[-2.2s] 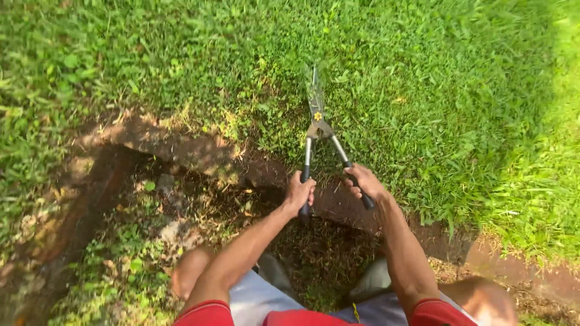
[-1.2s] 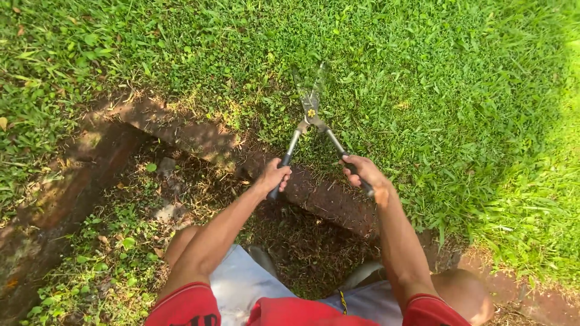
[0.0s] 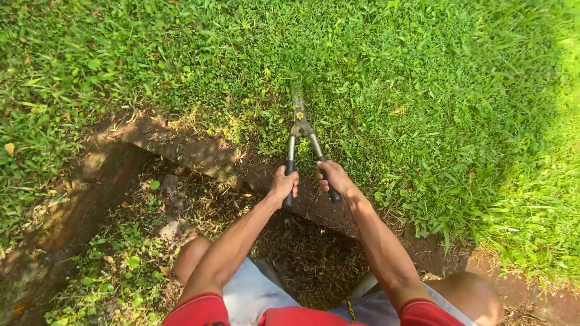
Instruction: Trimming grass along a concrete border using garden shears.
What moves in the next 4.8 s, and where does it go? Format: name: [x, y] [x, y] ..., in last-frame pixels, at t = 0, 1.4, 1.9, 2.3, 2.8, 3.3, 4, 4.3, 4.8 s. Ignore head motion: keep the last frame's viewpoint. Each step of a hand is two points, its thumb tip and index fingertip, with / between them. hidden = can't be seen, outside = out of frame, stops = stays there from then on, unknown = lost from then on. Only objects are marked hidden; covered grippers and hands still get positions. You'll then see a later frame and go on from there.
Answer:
garden shears with black grips: [301, 127] [315, 122] [320, 133] [325, 132] [323, 132] [320, 125] [333, 139] stops
left hand: [295, 176]/[292, 172] [303, 174]/[300, 170] [301, 179]/[299, 175] [311, 178]/[308, 174] [307, 179]/[304, 175] [305, 171]/[302, 168] [307, 182]/[305, 178] [306, 182]/[304, 178] [318, 189]/[314, 185]
right hand: [320, 163]/[319, 168] [332, 159]/[331, 166] [340, 172]/[336, 175] [336, 168]/[334, 175] [338, 170]/[338, 175] [333, 161]/[330, 167] [352, 179]/[349, 185] [353, 181]/[351, 187] [343, 181]/[341, 187]

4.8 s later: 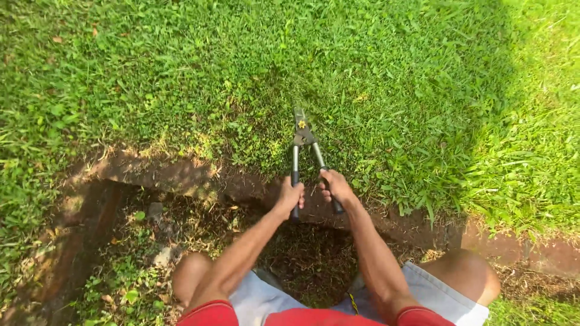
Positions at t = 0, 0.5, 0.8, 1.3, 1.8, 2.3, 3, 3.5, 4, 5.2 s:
garden shears with black grips: [304, 135] [318, 134] [316, 133] [311, 137] [309, 139] [300, 137] [299, 142] [299, 139] [296, 144] [292, 154]
left hand: [300, 183]/[295, 180] [304, 187]/[301, 183] [304, 188]/[302, 184] [294, 190]/[291, 186] [291, 187]/[288, 183] [300, 188]/[295, 186] [281, 198]/[278, 193] [296, 194]/[292, 191] [285, 200]/[281, 196] [288, 213]/[283, 211]
right hand: [322, 171]/[321, 177] [333, 171]/[331, 178] [333, 171]/[331, 177] [337, 174]/[335, 180] [333, 174]/[332, 182] [324, 174]/[322, 181] [337, 174]/[335, 181] [326, 176]/[324, 183] [332, 178]/[329, 185] [335, 187]/[334, 190]

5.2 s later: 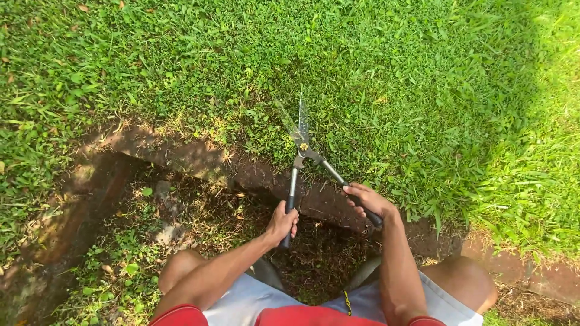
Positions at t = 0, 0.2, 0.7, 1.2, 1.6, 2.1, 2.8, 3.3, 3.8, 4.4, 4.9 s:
garden shears with black grips: [305, 154] [307, 143] [296, 139] [293, 145] [288, 138] [285, 139] [276, 135] [287, 135] [286, 127] [303, 134] [307, 128]
left hand: [296, 212]/[291, 209] [291, 195]/[286, 193] [297, 188]/[293, 186] [286, 203]/[282, 200] [286, 191]/[283, 190] [292, 186]/[287, 187] [271, 184]/[268, 183] [273, 187]/[271, 184] [274, 178]/[269, 177] [279, 179]/[276, 178] [297, 177]/[294, 174]
right hand: [345, 191]/[343, 194] [336, 180]/[333, 187] [320, 173]/[319, 179] [332, 177]/[332, 182] [319, 171]/[317, 178] [312, 171]/[312, 178] [313, 163]/[309, 170] [322, 163]/[320, 170] [317, 157]/[314, 164] [336, 164]/[334, 170] [326, 164]/[323, 171]

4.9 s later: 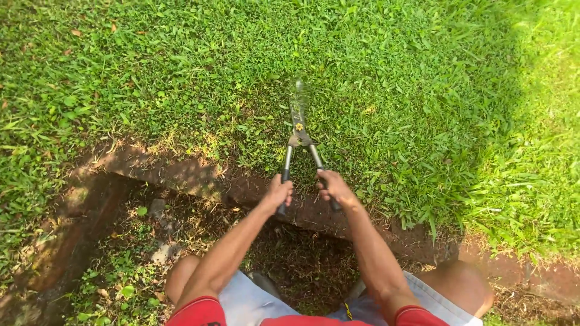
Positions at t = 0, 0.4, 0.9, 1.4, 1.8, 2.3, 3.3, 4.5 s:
garden shears with black grips: [300, 137] [314, 143] [309, 140] [317, 153] [321, 152] [322, 151] [332, 158] [347, 165]
left hand: [292, 185]/[288, 182] [292, 187]/[289, 184] [301, 188]/[298, 185] [307, 202]/[303, 200] [307, 202]/[305, 198] [310, 202]/[306, 199] [302, 203]/[299, 199] [318, 212]/[314, 208]
right hand: [320, 171]/[317, 178] [339, 179]/[338, 186] [324, 174]/[322, 180] [336, 192]/[334, 197] [340, 191]/[335, 196] [335, 191]/[333, 198] [352, 198]/[350, 204] [357, 211]/[353, 217]

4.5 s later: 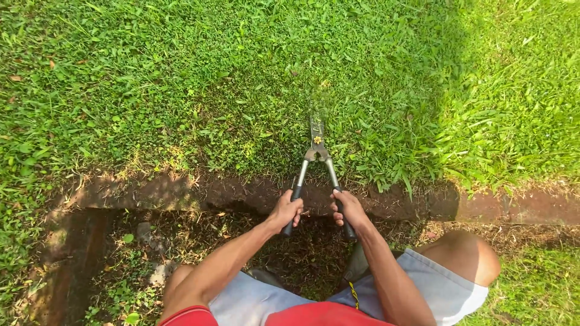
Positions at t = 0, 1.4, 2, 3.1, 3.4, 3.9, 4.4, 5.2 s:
garden shears with black grips: [317, 149] [318, 137] [320, 131] [328, 124] [323, 124] [303, 133] [295, 131] [283, 126]
left hand: [300, 202]/[296, 200] [304, 186]/[301, 184] [301, 181]/[298, 177] [304, 172]/[302, 168] [307, 169]/[304, 167] [277, 184]/[275, 180] [274, 178]/[272, 176] [273, 176]/[271, 174]
right hand: [337, 192]/[335, 199] [338, 173]/[337, 180] [343, 168]/[341, 175] [352, 162]/[348, 169] [344, 160]/[341, 164] [341, 163]/[339, 170] [325, 158]/[323, 165] [315, 155]/[314, 161]

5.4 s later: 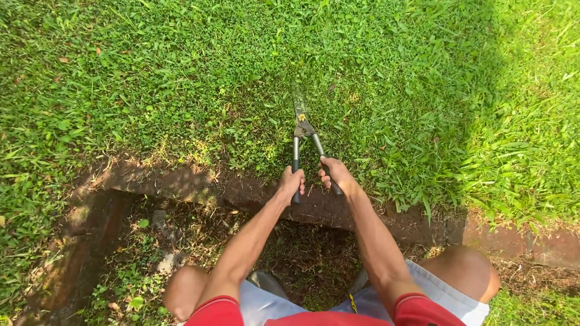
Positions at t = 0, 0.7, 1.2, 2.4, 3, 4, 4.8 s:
garden shears with black grips: [304, 128] [296, 138] [273, 146] [226, 150] [230, 139] [216, 150] [220, 149]
left hand: [299, 176]/[296, 174] [280, 191]/[277, 189] [269, 202]/[265, 200] [251, 195]/[246, 196] [239, 187]/[235, 184] [237, 194]/[233, 194] [228, 201]/[225, 198]
right hand: [323, 159]/[321, 167] [325, 166]/[326, 174] [315, 167]/[315, 171] [258, 172]/[259, 179] [268, 157]/[267, 165] [252, 166]/[254, 174] [254, 169]/[256, 178]

